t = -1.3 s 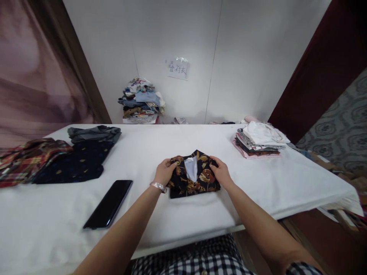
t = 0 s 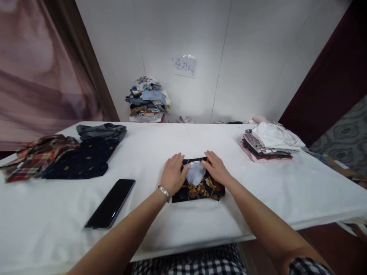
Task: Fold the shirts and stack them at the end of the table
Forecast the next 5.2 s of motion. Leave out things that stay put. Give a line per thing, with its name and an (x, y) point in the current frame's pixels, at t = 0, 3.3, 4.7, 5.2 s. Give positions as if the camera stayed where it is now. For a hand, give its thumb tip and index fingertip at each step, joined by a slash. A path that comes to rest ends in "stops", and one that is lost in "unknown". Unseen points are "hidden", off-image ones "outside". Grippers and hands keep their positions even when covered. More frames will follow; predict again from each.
black floral shirt: (197, 182) (277, 134) stops
red plaid shirt: (40, 155) (40, 155) (29, 154) (36, 154)
left hand: (188, 165)/(184, 156) (184, 199)/(193, 192) (71, 159)/(52, 155) (66, 150)/(58, 153)
right hand: (203, 162)/(204, 153) (272, 148)/(273, 146) (189, 189)/(184, 182) unknown

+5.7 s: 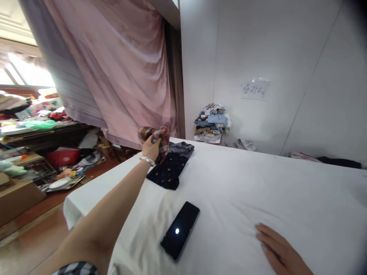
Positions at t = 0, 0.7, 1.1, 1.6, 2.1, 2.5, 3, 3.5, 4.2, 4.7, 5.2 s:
red plaid shirt: (156, 141) (280, 232) (290, 246) (289, 214) (279, 224) (280, 227) (296, 235) (298, 239) (329, 262) (333, 259) (341, 259)
right hand: (265, 249)/(257, 234) (296, 231)/(288, 215) (296, 237)/(292, 219) (359, 229)/(354, 216) (283, 248)/(279, 219) (352, 221)/(348, 223) outside (338, 231)/(332, 228) (287, 252)/(273, 214) outside/(359, 234) outside

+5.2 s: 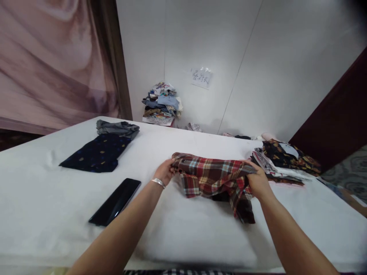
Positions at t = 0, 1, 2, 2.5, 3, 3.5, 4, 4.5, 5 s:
red plaid shirt: (213, 179) (199, 197) (211, 197) (200, 146) (189, 118) (209, 161) (202, 169) (203, 169) (211, 166)
left hand: (177, 158)/(174, 162) (163, 145)/(162, 147) (205, 217)/(207, 211) (150, 94)/(152, 93) (185, 17)/(179, 3) (217, 116)/(219, 108) (185, 172)/(183, 166) (172, 155)/(171, 161) (178, 159)/(175, 155)
right hand: (240, 172)/(236, 164) (207, 205)/(192, 192) (212, 130)/(209, 132) (262, 101)/(262, 106) (293, 91)/(293, 91) (256, 147)/(260, 149) (225, 181)/(224, 169) (236, 176)/(234, 176) (265, 175)/(263, 175)

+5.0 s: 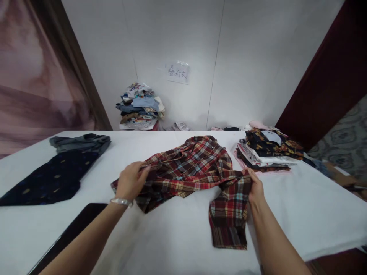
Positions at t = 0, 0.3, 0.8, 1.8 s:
red plaid shirt: (189, 171) (191, 174) (182, 181) (175, 167)
left hand: (150, 170)/(148, 165) (165, 190)/(166, 188) (162, 217)/(162, 222) (145, 151)/(142, 149)
right hand: (248, 170)/(246, 170) (264, 172)/(263, 171) unknown

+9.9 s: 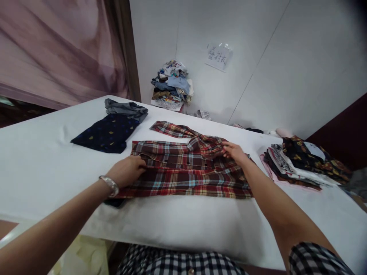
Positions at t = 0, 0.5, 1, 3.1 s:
red plaid shirt: (188, 164) (189, 164) (193, 163) (199, 168)
left hand: (143, 168)/(145, 170) (149, 151)/(148, 153) (170, 152)/(168, 151) (165, 199)/(171, 183)
right hand: (223, 147)/(221, 143) (248, 122)/(250, 118) (255, 121)/(258, 110) (263, 186)/(263, 183)

